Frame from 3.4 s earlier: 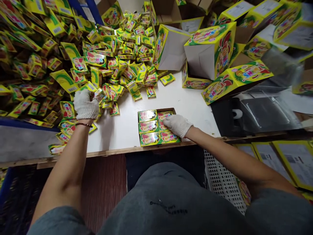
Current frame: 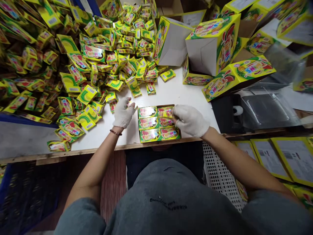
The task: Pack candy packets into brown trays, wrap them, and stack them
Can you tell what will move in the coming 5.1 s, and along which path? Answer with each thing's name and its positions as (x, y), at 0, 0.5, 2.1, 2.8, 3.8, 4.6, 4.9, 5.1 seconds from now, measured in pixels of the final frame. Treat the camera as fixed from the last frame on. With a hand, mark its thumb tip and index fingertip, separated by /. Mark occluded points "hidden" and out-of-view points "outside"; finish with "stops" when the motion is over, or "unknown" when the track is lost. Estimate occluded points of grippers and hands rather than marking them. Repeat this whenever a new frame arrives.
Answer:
yellow-green candy packet: hidden (134, 109) hidden (169, 109) (164, 111) (166, 108) stops
clear plastic tray cover: (268, 111) (268, 111) (268, 111) (268, 111) (268, 111) (268, 111) (277, 102) (274, 103)
left hand: (136, 105)/(135, 101) (130, 113)/(134, 107) unknown

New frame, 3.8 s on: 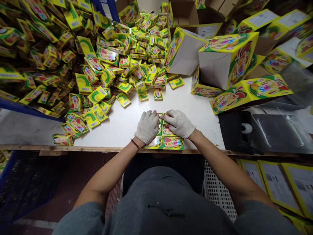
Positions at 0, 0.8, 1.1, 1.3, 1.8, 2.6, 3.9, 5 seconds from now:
clear plastic tray cover: (279, 133) (279, 133) (293, 126) (289, 126) (285, 142) (164, 133) (164, 131) (163, 127)
left hand: (157, 122)/(159, 117) (172, 132)/(172, 116) (172, 135)/(172, 118) (172, 134)/(172, 118) (148, 113)/(148, 103) (173, 127)/(179, 118) (160, 113)/(162, 113) (149, 110)/(147, 112)
right hand: (165, 124)/(161, 117) (182, 117)/(181, 107) (256, 124)/(256, 125) (260, 132)/(262, 128) (285, 148)/(273, 142) (180, 148)/(175, 146) (181, 140)/(183, 133) (174, 117)/(181, 104)

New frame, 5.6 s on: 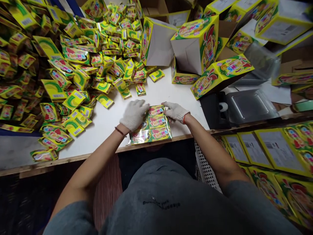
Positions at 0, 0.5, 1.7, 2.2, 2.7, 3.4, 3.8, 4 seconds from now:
filled candy display tray: (151, 125) (151, 125) (151, 125) (151, 125) (151, 125) (150, 124) (155, 112) (157, 107)
clear plastic tray cover: (150, 125) (148, 124) (147, 120) (148, 124) (149, 123) (149, 124) (154, 112) (156, 107)
strip of clear tape: hidden hidden hidden (190, 120) (167, 117) hidden hidden hidden
left hand: (145, 113)/(148, 110) (167, 122)/(168, 111) (169, 123)/(167, 108) (169, 126)/(167, 110) (166, 120)/(167, 111) (145, 134)/(149, 124) (146, 134)/(152, 125) (153, 127)/(157, 121)
right hand: (163, 113)/(160, 105) (171, 133)/(165, 126) unknown

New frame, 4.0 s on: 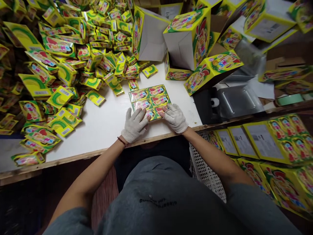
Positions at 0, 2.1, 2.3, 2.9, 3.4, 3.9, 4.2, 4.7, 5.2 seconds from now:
strip of clear tape: hidden (221, 111) (221, 111) (189, 116) (161, 120) (160, 120) (161, 118) hidden hidden
left hand: (147, 125)/(151, 118) (150, 118)/(152, 119) (150, 118)/(153, 118) (150, 120)/(152, 121) (150, 120)/(154, 118) (158, 119)/(156, 119) (153, 109)/(151, 105) (146, 121)/(144, 112) (153, 126)/(156, 124)
right hand: (165, 117)/(159, 114) (225, 112)/(220, 116) (223, 113)/(223, 117) unknown

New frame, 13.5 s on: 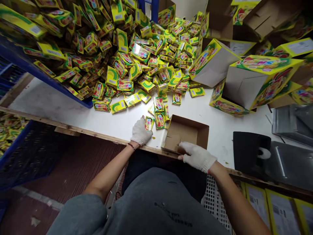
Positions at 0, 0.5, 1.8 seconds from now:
yellow-green candy packet: (149, 123) (182, 138) (169, 145)
yellow-green candy packet: (160, 121) (160, 121) (169, 135)
left hand: (150, 131)/(142, 117) (170, 142)/(180, 129) (161, 105)/(154, 99)
right hand: (180, 155)/(177, 149) (181, 134)/(177, 128) (174, 132)/(172, 131)

